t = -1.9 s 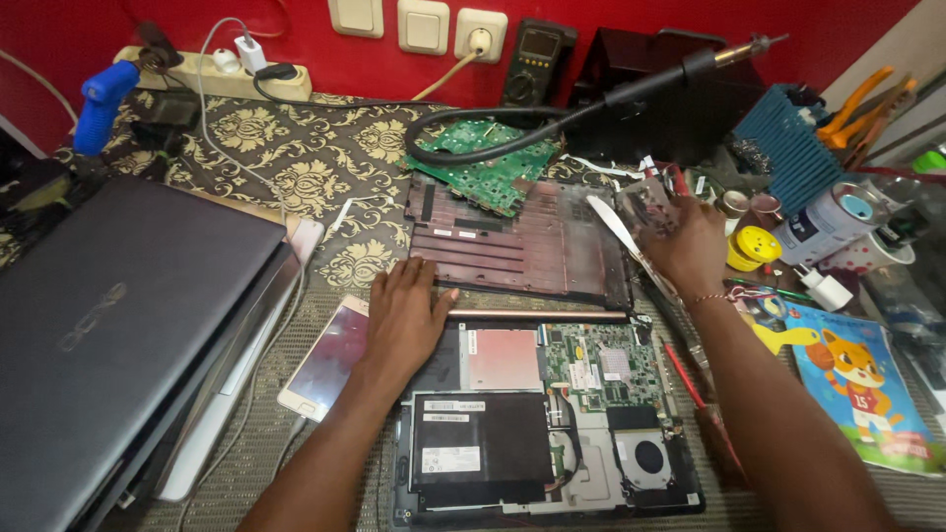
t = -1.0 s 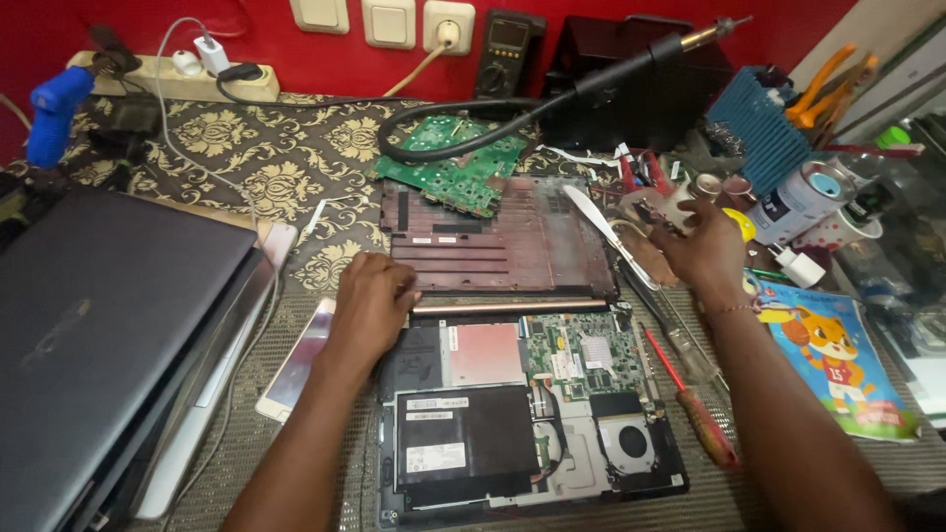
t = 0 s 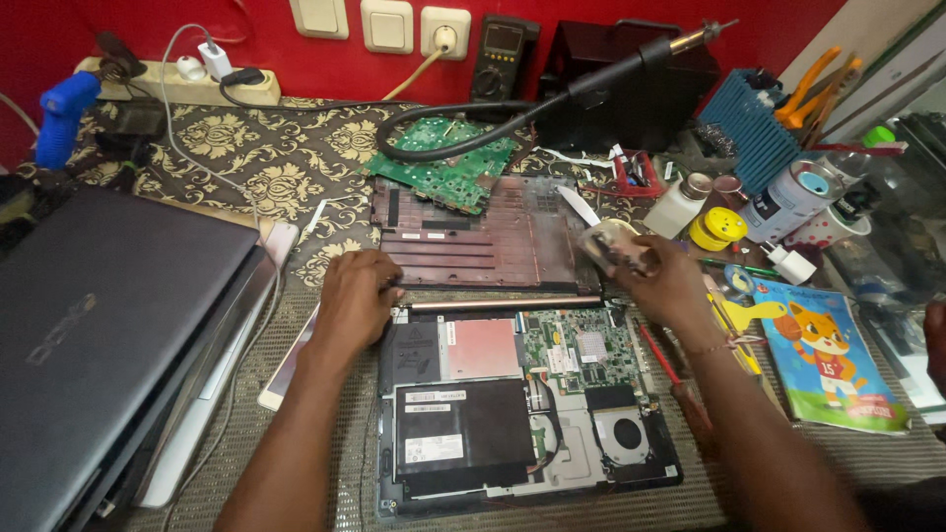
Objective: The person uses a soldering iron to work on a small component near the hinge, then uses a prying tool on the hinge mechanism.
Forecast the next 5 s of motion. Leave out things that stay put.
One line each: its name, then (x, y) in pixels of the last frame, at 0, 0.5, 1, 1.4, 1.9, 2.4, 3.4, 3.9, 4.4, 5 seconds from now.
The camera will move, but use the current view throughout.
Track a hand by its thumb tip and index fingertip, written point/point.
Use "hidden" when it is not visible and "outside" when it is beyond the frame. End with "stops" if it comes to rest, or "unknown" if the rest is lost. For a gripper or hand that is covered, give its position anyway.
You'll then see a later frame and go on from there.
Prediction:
laptop bottom cover: (485, 236) (453, 231) (441, 229) (450, 231) (469, 223) (504, 258) (648, 150) (681, 153) (681, 171) (675, 168)
green circuit board: (443, 163) (443, 163) (443, 163) (443, 163) (443, 163) (443, 163) (443, 163) (432, 157) (409, 147) (390, 150)
small clear parts tray: (615, 248) (576, 245) (592, 237) hidden hidden hidden hidden (603, 246) stops
left hand: (401, 303)/(403, 289) (353, 291)/(361, 277) (353, 299)/(348, 261) (339, 287)/(331, 236) (329, 241)/(322, 211) (349, 252)/(343, 221) (408, 284)/(403, 256) (462, 228)/(459, 197) (392, 220)/(402, 181) (412, 219)/(423, 219)
right hand: (614, 282)/(633, 252) (583, 271)/(601, 246) (583, 267)/(618, 246) (570, 239)/(580, 250) (582, 232)/(574, 238) (623, 255)/(620, 255) (744, 251)/(759, 231) (783, 266)/(776, 280) (786, 264)/(793, 252) (778, 270)/(765, 280)

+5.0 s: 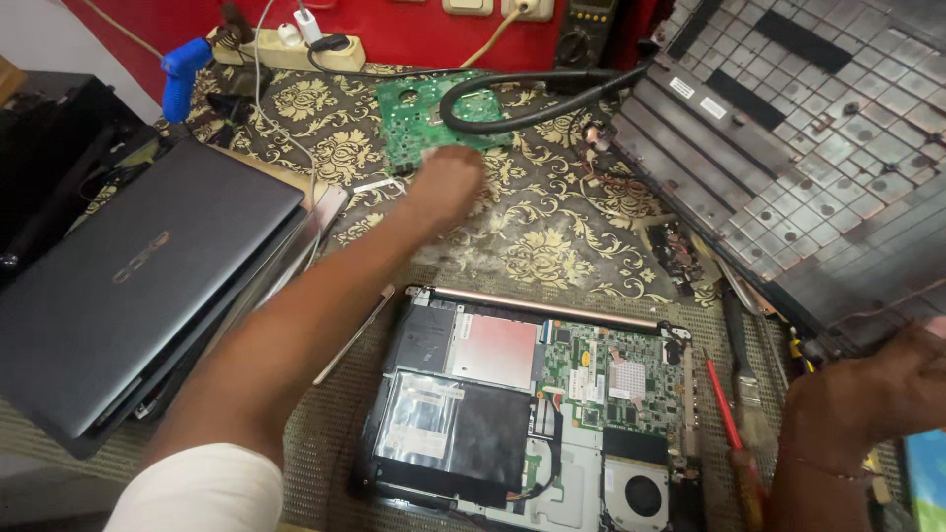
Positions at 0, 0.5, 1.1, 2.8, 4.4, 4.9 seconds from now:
laptop bottom cover: (806, 163) (797, 169) (787, 191) (777, 205) hidden hidden
left hand: (458, 194)/(469, 195) (560, 166)/(545, 154) (532, 162)/(566, 124) (553, 172)/(553, 155) outside/(357, 438) (395, 527)/(366, 434)
right hand: (942, 332)/(915, 341) (942, 334)/(909, 364) (901, 341)/(911, 341) (905, 333)/(896, 305) unknown

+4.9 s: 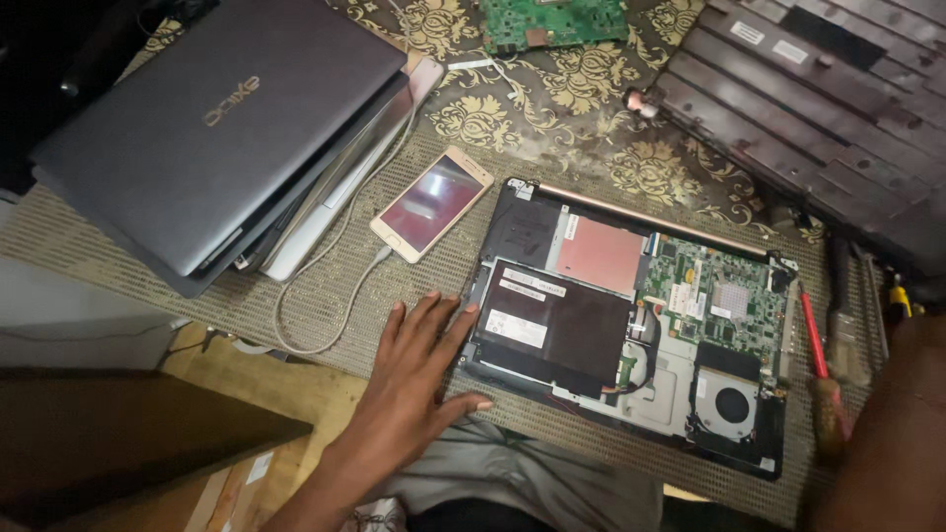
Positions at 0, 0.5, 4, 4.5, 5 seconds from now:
laptop bottom cover: hidden (821, 141) hidden hidden (794, 172)
left hand: (492, 408)/(476, 318) (489, 395)/(473, 308) (429, 167)/(447, 182) (464, 180)/(478, 188) (486, 234)/(502, 201)

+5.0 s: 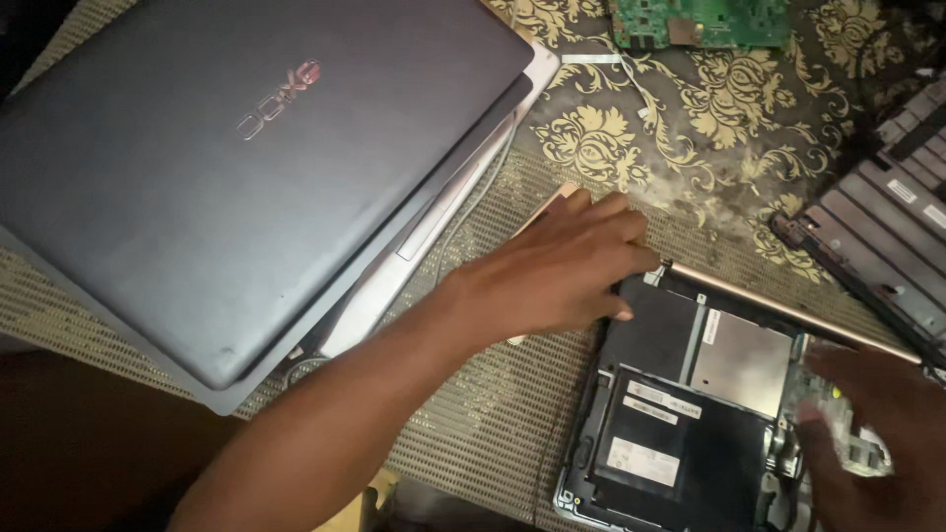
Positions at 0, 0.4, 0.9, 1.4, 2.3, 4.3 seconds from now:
open laptop with exposed internals: (739, 414) (753, 417) (772, 437) (771, 438) (766, 441) (744, 427)
left hand: (626, 332)/(649, 286) (600, 379)/(661, 292) (605, 395)/(670, 279) (606, 396)/(661, 284) (609, 397)/(656, 289) (649, 349)/(689, 316)
right hand: (809, 413)/(812, 367) (730, 440)/(768, 370) (719, 432)/(786, 373) (733, 432)/(788, 380) (760, 442)/(785, 395) unknown

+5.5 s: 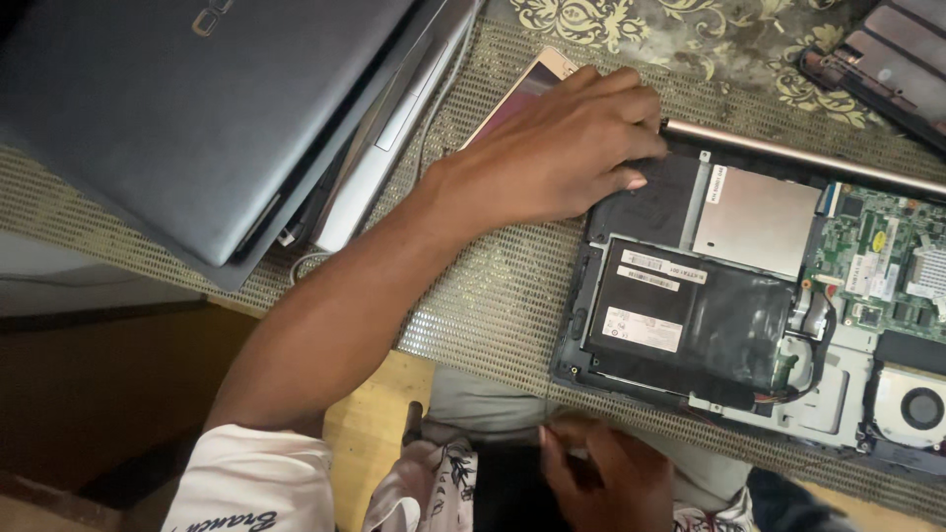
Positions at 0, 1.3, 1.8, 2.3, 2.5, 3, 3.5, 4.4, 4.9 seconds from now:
thin black antenna wire: (559, 340) (753, 314) (732, 281) (715, 257) (715, 257) (708, 253) (766, 231) (818, 192) hidden
left hand: (642, 206)/(658, 171) (634, 164)/(680, 135) (638, 152)/(700, 86) (630, 169)/(713, 83) (634, 167)/(714, 83) (625, 157)/(708, 81) (638, 155)/(678, 96) (641, 150)/(668, 106) (654, 134)/(679, 94)
right hand: (551, 438)/(557, 447) (787, 461)/(765, 437) unknown

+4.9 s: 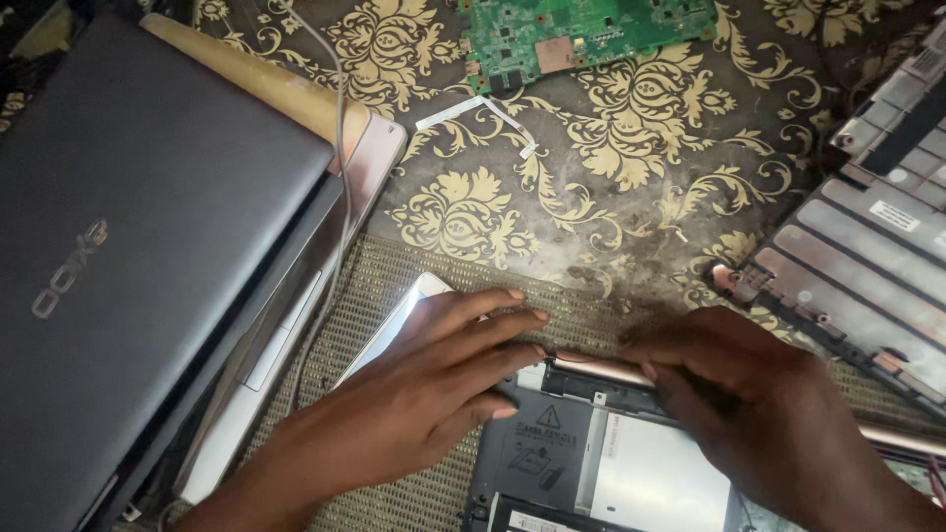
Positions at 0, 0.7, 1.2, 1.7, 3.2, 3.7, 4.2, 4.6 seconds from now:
left hand: (513, 419)/(545, 363) (498, 417)/(557, 368) (495, 413)/(557, 392) (505, 424)/(551, 393) (519, 428)/(554, 377) stops
right hand: (647, 381)/(624, 366) (643, 393)/(608, 379) (627, 403)/(602, 383) (621, 407)/(595, 382) (628, 431)/(583, 397) outside outside outside

